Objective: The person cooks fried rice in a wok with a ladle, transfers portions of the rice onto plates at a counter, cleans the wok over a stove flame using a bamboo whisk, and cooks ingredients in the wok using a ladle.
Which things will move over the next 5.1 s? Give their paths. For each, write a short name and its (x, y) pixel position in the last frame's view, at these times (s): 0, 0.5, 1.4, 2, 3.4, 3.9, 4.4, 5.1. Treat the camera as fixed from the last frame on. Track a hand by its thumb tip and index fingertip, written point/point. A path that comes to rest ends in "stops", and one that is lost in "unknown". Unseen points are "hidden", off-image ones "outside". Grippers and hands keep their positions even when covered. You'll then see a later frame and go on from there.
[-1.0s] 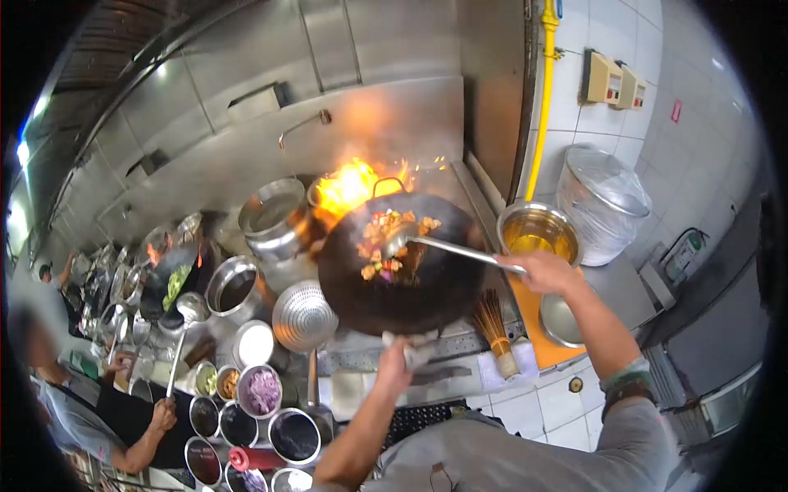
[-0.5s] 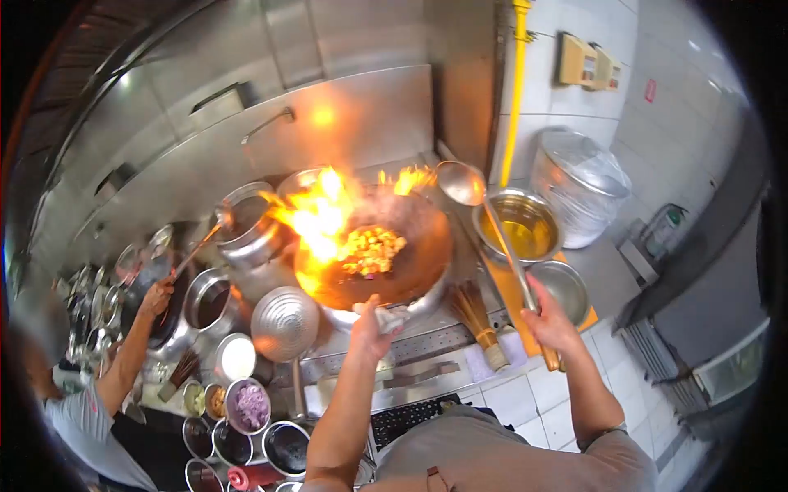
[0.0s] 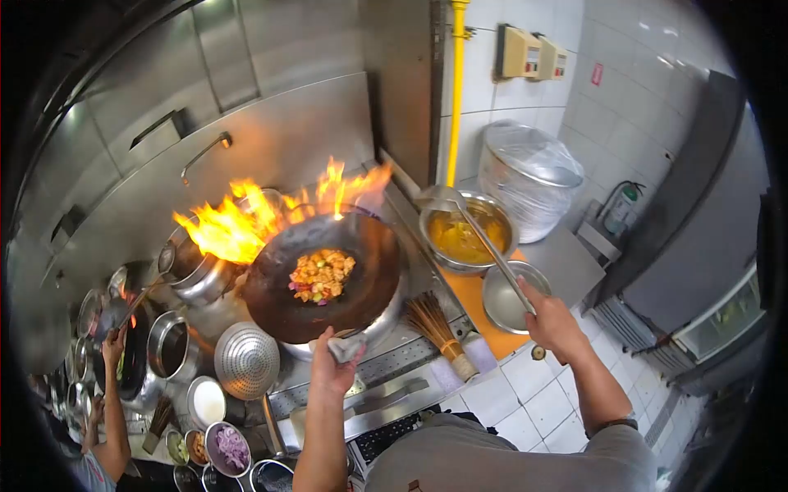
large black wok: (323, 277) (320, 277) (325, 286) (325, 286) (311, 273) (338, 310) (248, 391) outside
metal ladle with wooden handle: (486, 246) (363, 261) (369, 265) (370, 266) (413, 250) (381, 302) (291, 348) outside
grey-white cloth: (345, 348) (347, 347) (361, 375) (360, 373) (344, 361) (343, 398) (332, 487) outside
left hand: (329, 327)/(340, 326) (328, 329)/(339, 329) (347, 360)/(361, 351) (351, 358)/(351, 345) (351, 349)/(344, 337) (336, 385)/(337, 375) (332, 477)/(329, 462) outside
right hand: (529, 317)/(521, 281) (403, 299)/(395, 273) (458, 281)/(429, 265) (461, 283)/(433, 267) (462, 289)/(450, 264) (421, 303)/(420, 306) (387, 330)/(351, 331) outside

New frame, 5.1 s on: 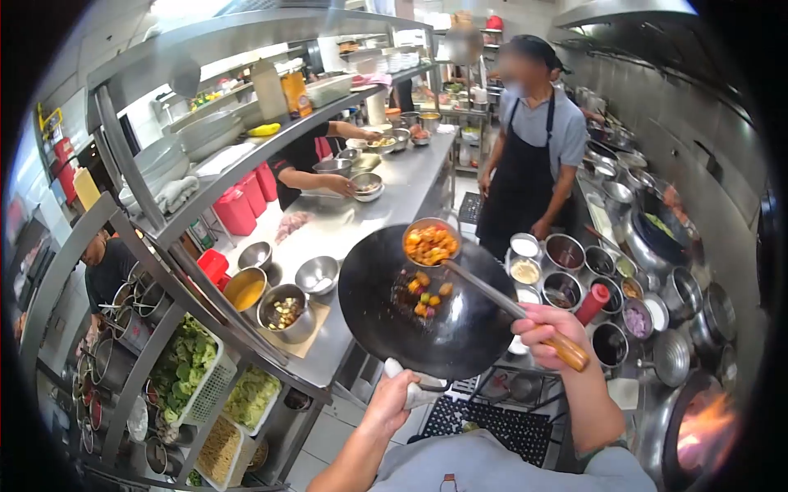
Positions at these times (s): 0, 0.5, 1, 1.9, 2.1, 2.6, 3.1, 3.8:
large black wok: (427, 300) (406, 301) (408, 288) (380, 275) (393, 270) (397, 274) (406, 276) (393, 277)
metal ladle with wooden handle: (484, 289) (374, 233) (361, 240) (442, 264) (429, 288) (456, 283) (423, 296) (361, 255)
grey-white cloth: (408, 384) (400, 376) (405, 357) (372, 341) (388, 332) (370, 337) (398, 333) (378, 329)
left hand: (419, 380)/(421, 362) (401, 364)/(406, 363) (407, 346)/(410, 346) (385, 336)/(378, 327) (394, 327)/(386, 320) (380, 330)/(383, 325) (404, 327)/(398, 320) (381, 318)/(384, 320)
right hand: (536, 311)/(524, 304) (391, 241)/(389, 239) (393, 268)/(386, 249) (462, 295)/(459, 279) (443, 313)/(445, 305) (480, 307)/(476, 298) (451, 318)/(446, 312) (388, 287)/(384, 269)

